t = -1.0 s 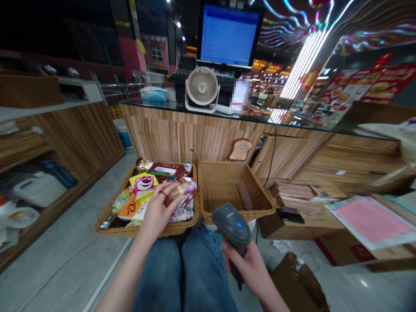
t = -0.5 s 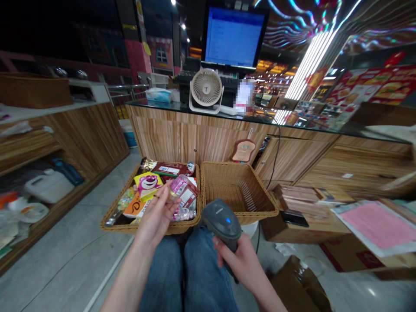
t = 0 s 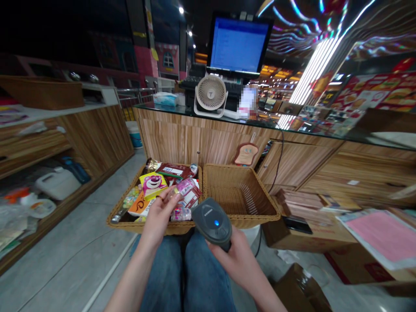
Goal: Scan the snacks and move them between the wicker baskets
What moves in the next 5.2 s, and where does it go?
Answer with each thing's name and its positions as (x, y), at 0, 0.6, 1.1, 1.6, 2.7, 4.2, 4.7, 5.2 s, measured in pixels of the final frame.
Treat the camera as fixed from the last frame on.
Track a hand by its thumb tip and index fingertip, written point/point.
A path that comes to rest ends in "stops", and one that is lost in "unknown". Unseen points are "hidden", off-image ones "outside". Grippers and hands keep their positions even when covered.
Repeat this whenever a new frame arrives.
gray handheld barcode scanner: (213, 223) (212, 223) (223, 221) hidden (220, 230) (226, 234) (222, 233) (220, 234)
purple and yellow candy tube: (184, 187) (185, 191) (196, 203) (196, 203) (194, 193) (218, 206) stops
clear pink candy bottle: (182, 214) (182, 214) (182, 214) (182, 214) (182, 214) (185, 215) (181, 208) (186, 203)
left hand: (179, 193)/(176, 188) (184, 197)/(179, 188) (197, 181)/(190, 159) (218, 170)/(211, 165) (192, 199)/(192, 187) (182, 218)/(181, 207) (177, 201)/(177, 199) (180, 202)/(179, 199)

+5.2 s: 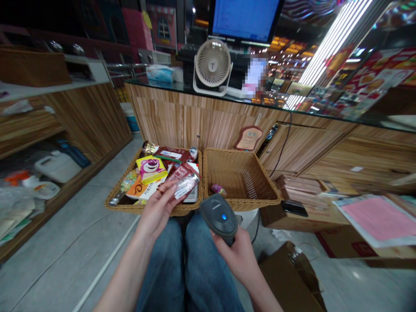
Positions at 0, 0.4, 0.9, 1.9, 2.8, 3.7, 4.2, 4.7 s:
gray handheld barcode scanner: (219, 218) (210, 224) (208, 223) (218, 224) (217, 224) (212, 223) (220, 225) (219, 225)
dark red snack packet: (183, 174) (183, 174) (183, 174) (183, 174) (185, 182) (194, 181) (211, 181) (208, 189)
left hand: (178, 186)/(178, 183) (179, 185)/(177, 183) (180, 187)/(175, 183) (182, 190)/(180, 180) (186, 194)/(175, 176) (193, 193)/(185, 170) (205, 193)/(208, 170) (187, 182)/(181, 162)
right hand: (215, 232)/(213, 234) (212, 239)/(208, 234) (211, 240)/(207, 236) (219, 239)/(218, 241) (217, 239)/(213, 236) (215, 242)/(212, 237) (222, 241)/(218, 237) (220, 240)/(217, 237)

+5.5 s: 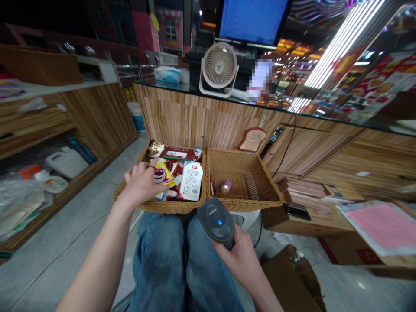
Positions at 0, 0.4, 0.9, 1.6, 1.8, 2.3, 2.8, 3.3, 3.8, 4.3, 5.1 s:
gray handheld barcode scanner: (216, 223) (217, 221) (218, 219) (226, 225) (228, 224) (224, 224) (220, 224) (213, 223) (195, 213) (192, 215) (219, 228)
yellow pouch with pink bear: (161, 175) (180, 177) (185, 178) (211, 180) (224, 179) (231, 197) stops
dark red snack packet with green edge: (176, 154) (176, 154) (176, 154) (176, 154) (176, 154) (176, 154) (172, 167) (169, 169) (170, 171) (171, 172) (226, 186)
left hand: (170, 183)/(158, 160) (190, 189)/(172, 156) (190, 189)/(177, 166) (212, 194)/(213, 165) (224, 193)/(232, 166) (179, 163)/(180, 147) (175, 181)/(173, 171) (171, 183)/(162, 162) (171, 186)/(164, 164) (172, 186)/(165, 165) (212, 188)/(214, 168)
right hand: (218, 237)/(214, 233) (218, 236)/(214, 232) (216, 233)/(214, 235) (224, 239)/(223, 241) (226, 240)/(225, 240) (222, 238)/(222, 241) (217, 238)/(217, 240) (211, 237)/(210, 239) (193, 230)/(192, 227) (191, 231)/(189, 225) (214, 244)/(212, 241)

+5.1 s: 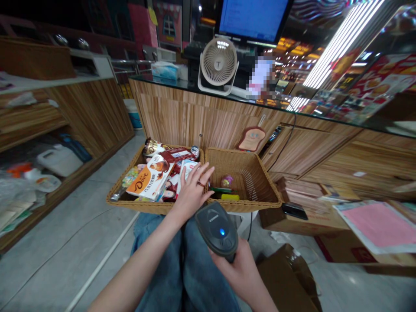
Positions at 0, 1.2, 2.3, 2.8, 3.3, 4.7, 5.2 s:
gray handheld barcode scanner: (217, 231) (220, 226) (208, 220) (205, 220) (216, 227) stops
white oval snack tub: (186, 172) (192, 171) (188, 170) (189, 171) (223, 175) (233, 180) (233, 180)
orange and white Dove box: (150, 178) (150, 178) (150, 178) (150, 178) hidden (154, 177) (166, 179)
left hand: (210, 189)/(213, 168) (182, 185)/(183, 173) (181, 187)/(175, 169) (181, 189)/(171, 171) (208, 190)/(210, 168) (159, 190)/(142, 172) (175, 201)/(166, 180)
right hand: (212, 247)/(209, 244) (215, 243)/(215, 247) (204, 237)/(203, 235) (201, 237)/(199, 232) (212, 244)/(212, 244) (208, 244)/(207, 243) (209, 245)/(208, 243)

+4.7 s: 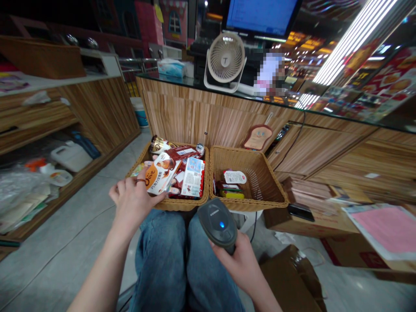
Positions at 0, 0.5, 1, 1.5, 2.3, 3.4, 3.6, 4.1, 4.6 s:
gray handheld barcode scanner: (218, 225) (219, 225) (213, 228) (219, 229) (245, 253) (235, 239) (232, 239) (227, 235) (211, 224)
orange and white Dove box: (160, 174) (172, 176) (179, 179) (180, 183) (215, 182) (218, 179) stops
dark red snack packet: (183, 153) (183, 153) (183, 153) (183, 153) (183, 153) (182, 156) (184, 160) (182, 161) (190, 168)
left hand: (165, 187)/(148, 169) (180, 198)/(171, 177) (172, 198)/(174, 189) (169, 195)/(169, 187) (201, 192)/(201, 185) (181, 170)/(181, 163) (180, 176)/(178, 169) (177, 174)/(173, 154) (184, 183)/(182, 162)
right hand: (212, 241)/(212, 240) (214, 242)/(213, 240) (210, 246)/(208, 244) (213, 246)/(213, 249) (222, 276)/(232, 256) (227, 254)/(227, 255) (225, 254)/(225, 254) (221, 251)/(220, 254) (209, 243)/(208, 242)

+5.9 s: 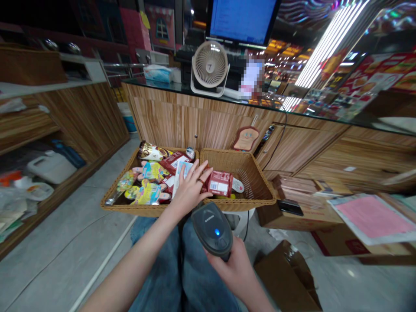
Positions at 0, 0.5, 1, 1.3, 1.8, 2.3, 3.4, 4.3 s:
gray handheld barcode scanner: (213, 231) (214, 230) (215, 230) (209, 228) (204, 221) (203, 220) (212, 226) (212, 225)
clear candy bottle with silver cap: (190, 153) (192, 154) (181, 165) (176, 181) (177, 189) (176, 186) (214, 182) (214, 182)
left hand: (208, 189)/(211, 169) (189, 155)/(197, 148) (177, 168)/(177, 163) (170, 186)/(169, 180) (172, 194)/(169, 189) (169, 193)/(168, 189) (178, 174)/(176, 159) (158, 167)/(159, 159)
right hand: (209, 248)/(208, 249) (210, 247)/(211, 252) (210, 247)/(211, 252) (204, 245)/(203, 247) (198, 235)/(196, 230) (195, 233)/(194, 231) (204, 241)/(204, 240) (204, 242)/(203, 240)

